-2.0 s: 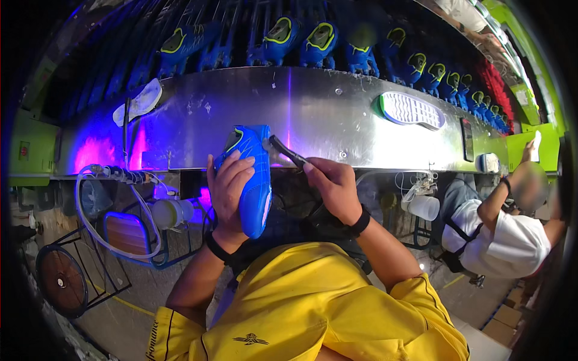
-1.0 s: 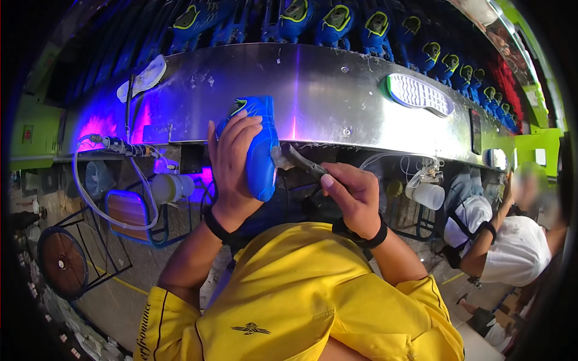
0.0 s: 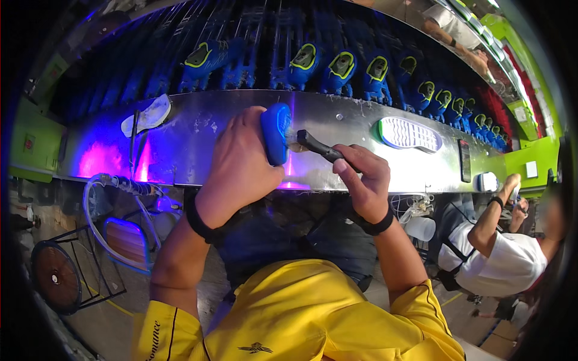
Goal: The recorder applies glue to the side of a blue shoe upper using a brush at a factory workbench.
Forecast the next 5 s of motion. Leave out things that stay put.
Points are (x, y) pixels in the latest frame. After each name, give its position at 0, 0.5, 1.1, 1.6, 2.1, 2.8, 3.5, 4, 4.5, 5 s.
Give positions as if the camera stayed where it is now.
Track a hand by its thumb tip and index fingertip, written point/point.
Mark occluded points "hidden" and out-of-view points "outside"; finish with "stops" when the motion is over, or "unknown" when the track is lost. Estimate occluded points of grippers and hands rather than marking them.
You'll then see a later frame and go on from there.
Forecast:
blue shoe upper: (275, 134) (256, 109) (274, 150) (283, 192) (296, 199) (289, 190) (300, 178) (309, 171) (313, 180) (324, 188)
black-handled glue brush: (321, 148) (298, 149) (342, 144) (326, 175) (341, 189) (337, 199) (362, 179) (368, 159) (371, 159) (369, 171)
left hand: (269, 155)/(266, 115) (255, 140)/(246, 105) (284, 153)/(258, 115) (281, 194)/(270, 141) (294, 211)/(279, 145) (282, 188)/(267, 136) (273, 144)/(281, 145) (269, 152)/(289, 160) (285, 179)/(306, 195) (300, 189)/(315, 205)
right hand: (334, 164)/(332, 150) (309, 162)/(308, 153) (356, 157)/(342, 159) (342, 197)/(336, 192) (362, 202)/(361, 191) (359, 214)/(357, 200) (389, 196)/(389, 179) (399, 172)/(402, 154) (398, 171)/(399, 150) (388, 183)/(388, 164)

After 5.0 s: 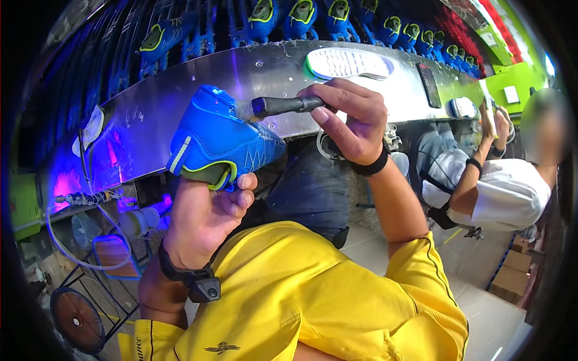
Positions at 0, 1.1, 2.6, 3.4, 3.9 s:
blue shoe upper: (221, 137) (228, 96) (244, 29) (239, 17) (239, 17)
black-handled glue brush: (284, 106) (260, 127) (386, 108) (330, 81) (330, 81)
left hand: (215, 147)/(235, 160) (272, 81)/(295, 89) (250, 20)/(245, 7) (244, 172)/(242, 149) (205, 200)/(198, 190)
right hand: (312, 114)/(308, 92) (293, 138)/(300, 132) (376, 134)/(380, 120) (348, 103)/(356, 79) (323, 169)/(312, 161)

